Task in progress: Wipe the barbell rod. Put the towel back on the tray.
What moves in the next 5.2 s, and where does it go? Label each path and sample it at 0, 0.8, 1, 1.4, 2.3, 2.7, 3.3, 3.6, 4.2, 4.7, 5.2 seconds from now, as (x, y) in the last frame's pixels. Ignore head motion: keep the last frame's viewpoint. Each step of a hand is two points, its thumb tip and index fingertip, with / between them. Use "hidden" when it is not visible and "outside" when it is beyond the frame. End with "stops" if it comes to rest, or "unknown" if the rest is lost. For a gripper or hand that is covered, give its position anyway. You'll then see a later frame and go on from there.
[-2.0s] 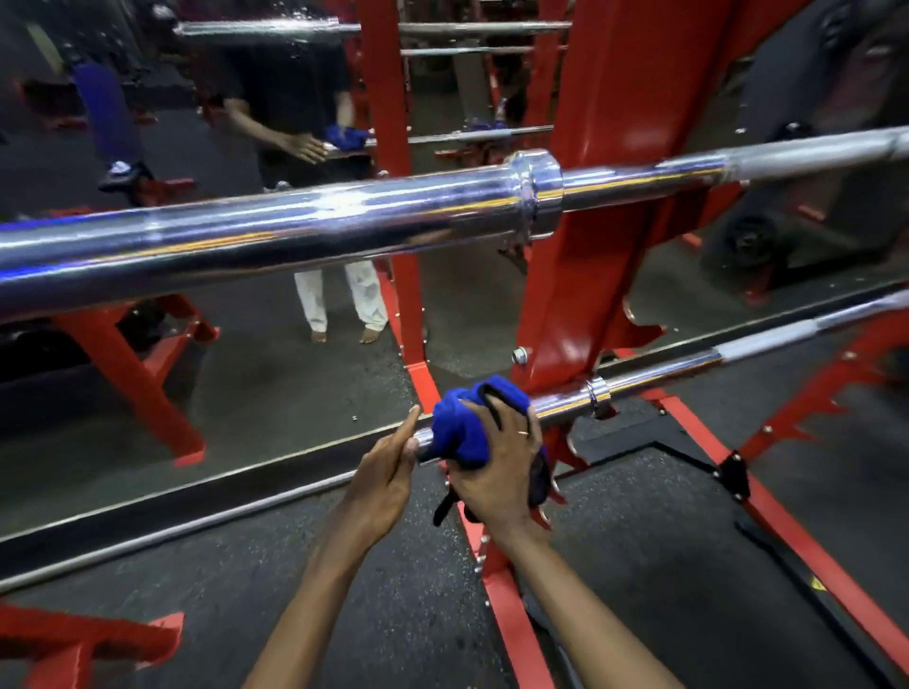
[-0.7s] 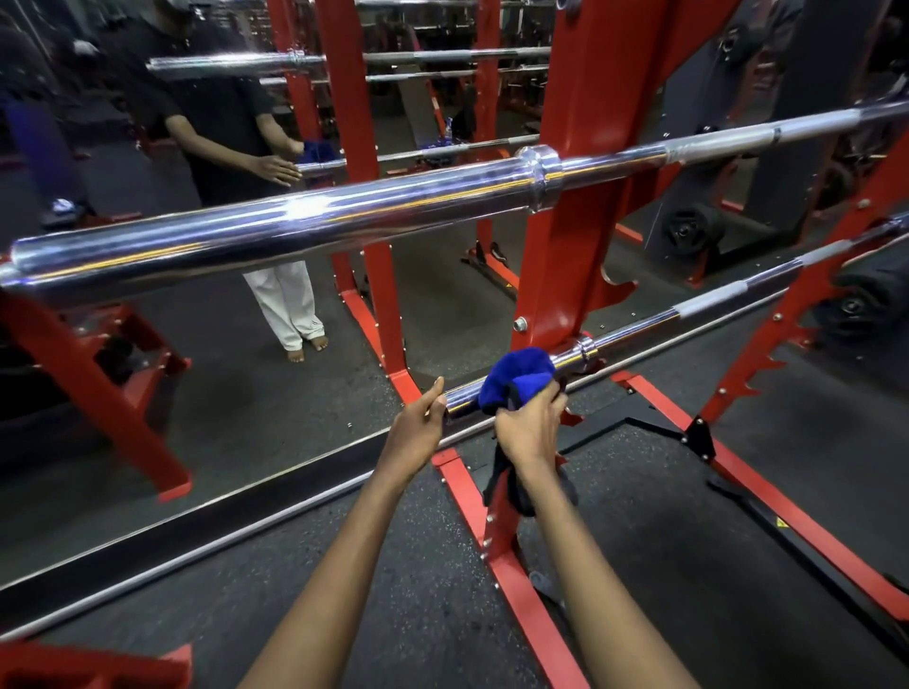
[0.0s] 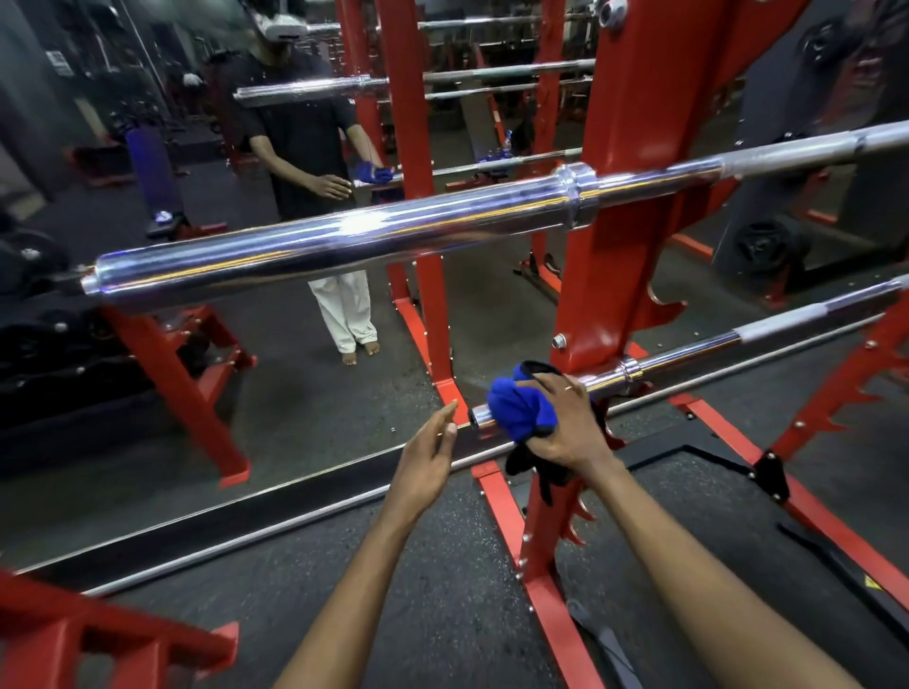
blue and black towel: (525, 412) (585, 393) (587, 394) (599, 439) outside hidden hidden hidden hidden hidden hidden
left hand: (455, 424)/(457, 405) (510, 403)/(493, 414) (513, 404)/(493, 414) (515, 408)/(504, 408) (790, 654)/(835, 628) outside unknown
right hand: (529, 434)/(519, 384) (553, 401)/(609, 369) (567, 387)/(611, 390) (607, 401)/(602, 415) outside unknown

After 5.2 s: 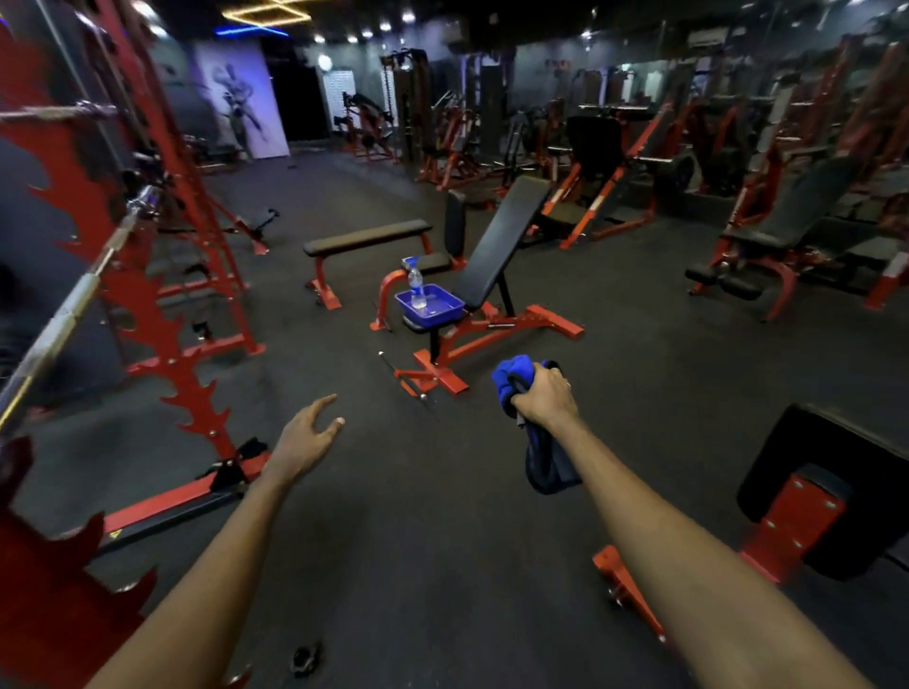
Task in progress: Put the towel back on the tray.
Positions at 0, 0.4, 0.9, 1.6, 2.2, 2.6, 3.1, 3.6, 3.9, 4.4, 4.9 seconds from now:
blue and black towel: (535, 422) (502, 352) (456, 274) (426, 240) (408, 223) (395, 207) (395, 205) (393, 221) (388, 226) (392, 233) (388, 241)
left hand: (343, 423)/(337, 400) (352, 337)/(345, 320) (329, 266)/(323, 253) (335, 228)/(333, 220) (352, 213)/(354, 207) (387, 202)/(392, 208) (394, 200)/(397, 199) (391, 217)/(392, 215) (389, 211)/(394, 219) stops
right hand: (514, 401)/(523, 382) (486, 335)/(493, 321) (438, 259)/(448, 254) (418, 231)/(426, 227) (405, 216)/(410, 214) (398, 205)/(397, 198) (400, 203)/(408, 201) (401, 218)/(400, 223) (407, 222)/(404, 221) (404, 233)/(415, 240) (411, 240)/(412, 247)

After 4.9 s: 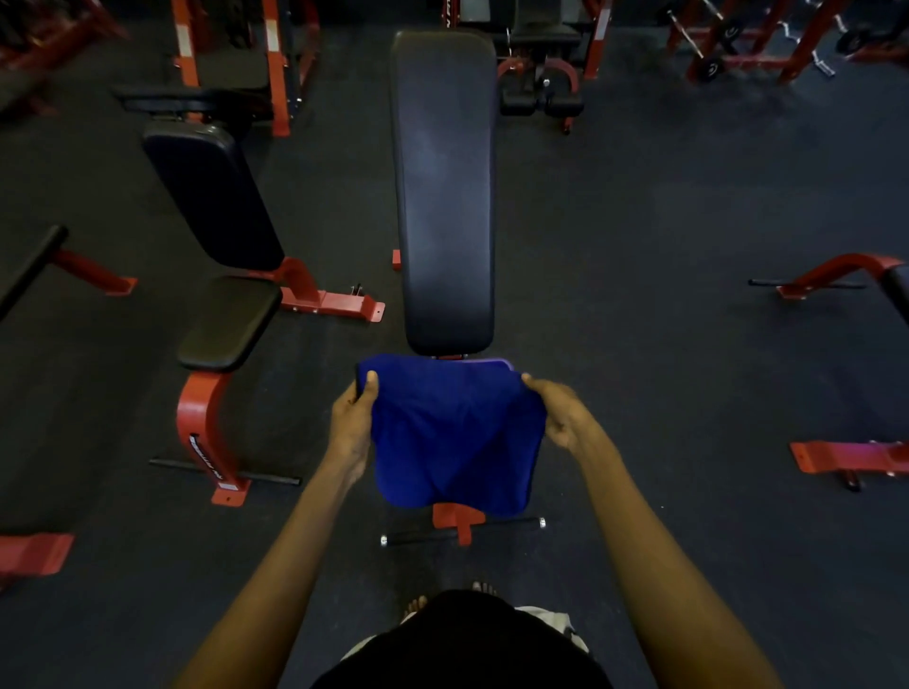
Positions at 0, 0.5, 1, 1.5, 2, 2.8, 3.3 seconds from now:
blue and black towel: (454, 432) (453, 379) (467, 392) (464, 372) (448, 388) (487, 415) (481, 412)
left hand: (376, 372)/(389, 372) (389, 376)/(391, 365) (388, 375)/(382, 342) (402, 341)/(401, 347) (438, 372)/(432, 355) (476, 405)/(457, 396) (472, 409)/(453, 399)
right hand: (521, 379)/(516, 386) (521, 361)/(511, 353) (541, 344)/(561, 327) (528, 330)/(537, 344) (473, 378)/(478, 347) (504, 404)/(509, 403) (494, 408)/(501, 398)

